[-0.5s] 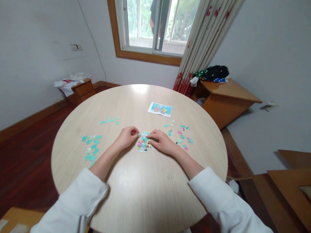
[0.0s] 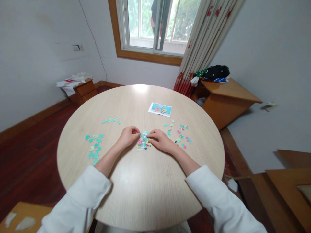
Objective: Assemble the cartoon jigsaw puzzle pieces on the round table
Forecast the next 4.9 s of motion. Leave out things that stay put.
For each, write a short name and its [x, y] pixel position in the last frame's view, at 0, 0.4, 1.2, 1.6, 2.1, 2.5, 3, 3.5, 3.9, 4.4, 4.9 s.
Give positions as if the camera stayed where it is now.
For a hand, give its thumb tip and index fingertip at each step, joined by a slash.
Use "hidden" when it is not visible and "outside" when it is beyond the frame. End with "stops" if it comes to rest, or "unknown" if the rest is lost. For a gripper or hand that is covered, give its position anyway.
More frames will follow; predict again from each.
partly assembled cartoon puzzle: [144, 141] [144, 141] [144, 141] [144, 141] [144, 141] [148, 141] [149, 133] [149, 126] [147, 125] stops
small teal puzzle piece: [140, 134] [141, 135] [142, 135] [142, 135] [142, 135] hidden hidden hidden [143, 121] stops
bunch of loose colorful puzzle pieces: [183, 140] [183, 140] [183, 140] [183, 140] [183, 140] [183, 140] [183, 140] [183, 140] [183, 140] [181, 141] [181, 129]
left hand: [140, 134]/[140, 135] [140, 135]/[140, 136] [141, 136]/[141, 137] [142, 136]/[142, 137] [141, 136]/[141, 139] [146, 140]/[145, 134] unknown
right hand: [149, 141]/[145, 138] [149, 142]/[145, 139] [149, 141]/[146, 139] [150, 141]/[146, 139] [150, 141]/[146, 139] [153, 135]/[150, 134] [162, 127]/[159, 127] [164, 127]/[160, 127] [170, 124]/[166, 123] [177, 141]/[179, 130] [165, 135]/[167, 125]

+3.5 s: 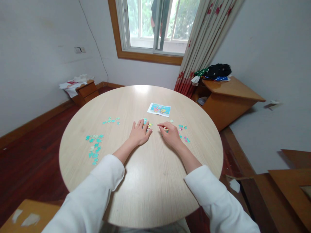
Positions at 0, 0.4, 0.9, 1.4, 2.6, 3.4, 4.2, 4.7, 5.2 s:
pink and blue puzzle piece: hidden hidden hidden hidden hidden [180, 124] [179, 123] [150, 137] [151, 138]
bunch of loose colorful puzzle pieces: [186, 138] [186, 138] [178, 140] [178, 127] [178, 132] stops
left hand: [151, 130]/[148, 122] [161, 152]/[163, 146] [164, 165]/[167, 154] [163, 165]/[167, 154] [161, 164]/[166, 155] [161, 165]/[166, 156] [161, 163]/[166, 157] [155, 146]/[159, 147] [152, 139]/[148, 145]
right hand: [160, 127]/[157, 127] [166, 124]/[163, 123] [174, 141]/[176, 129] [162, 135]/[164, 125] [182, 125]/[181, 125] [182, 126]/[180, 126] [178, 123]/[178, 117] [149, 137]/[149, 138] [150, 134]/[153, 139]

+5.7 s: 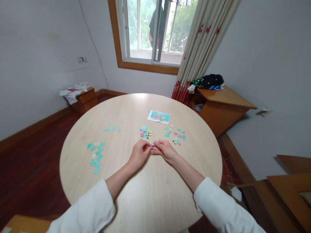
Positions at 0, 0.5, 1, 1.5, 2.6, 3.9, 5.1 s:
pink and blue puzzle piece: [153, 145] [153, 144] [151, 143] [152, 144] [141, 129] [141, 133] [141, 129]
left hand: [150, 146]/[150, 148] [150, 145]/[150, 147] [149, 144]/[149, 146] [151, 145]/[151, 145] [137, 136]/[139, 136] [146, 147]/[146, 140] [134, 135]/[128, 140]
right hand: [153, 141]/[155, 145] [153, 141]/[154, 145] [152, 142]/[153, 145] [152, 141]/[154, 145] [141, 127]/[140, 128] [140, 130]/[140, 131] [168, 123]/[166, 122]

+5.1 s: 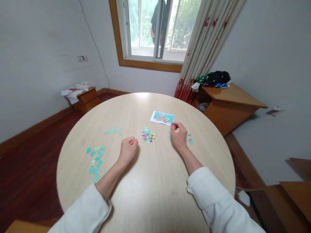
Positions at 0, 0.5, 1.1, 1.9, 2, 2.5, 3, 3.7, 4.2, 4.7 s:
pink puzzle piece: [181, 137] [181, 137] [181, 137] [182, 136] [181, 136] [181, 136] [181, 134] [148, 138] [145, 139] [144, 139]
left hand: [136, 141]/[129, 146] [130, 136]/[121, 141] [130, 136]/[122, 141] [130, 136]/[122, 141] [130, 136]/[122, 141] [130, 136]/[122, 141] [131, 136]/[122, 141] [148, 142]/[143, 145] [147, 141]/[144, 142] [145, 140]/[142, 141]
right hand: [173, 126]/[171, 125] [186, 134]/[186, 134] [181, 137]/[181, 136] [180, 137]/[181, 137] [180, 137]/[181, 137] [180, 137]/[180, 137] [179, 134]/[179, 135] [149, 137]/[150, 139] [146, 140]/[148, 142] [145, 141]/[145, 139]

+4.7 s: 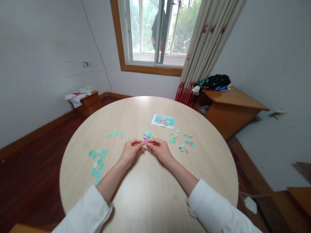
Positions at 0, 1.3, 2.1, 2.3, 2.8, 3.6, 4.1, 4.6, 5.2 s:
pink puzzle piece: [146, 142] [147, 143] [139, 139] [139, 139] [140, 140] [141, 142] [140, 142] [140, 144] [141, 145]
left hand: [147, 143]/[144, 144] [149, 147]/[147, 142] [142, 141]/[140, 137] [141, 141]/[140, 138] [141, 143]/[140, 139] [143, 145]/[140, 143] [143, 145]/[139, 144] [142, 146]/[138, 146] [143, 147]/[139, 147]

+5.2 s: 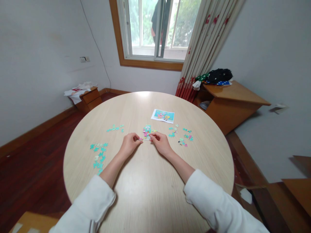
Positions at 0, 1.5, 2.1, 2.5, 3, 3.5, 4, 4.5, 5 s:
left hand: [143, 141]/[139, 140] [139, 141]/[139, 140] [142, 140]/[140, 139] [143, 140]/[141, 139] [143, 140]/[143, 139] [142, 140]/[144, 139] [141, 138]/[142, 138] [138, 136]/[141, 137] [142, 135]/[141, 135]
right hand: [149, 135]/[148, 137] [150, 137]/[147, 138] [149, 139]/[147, 139] stops

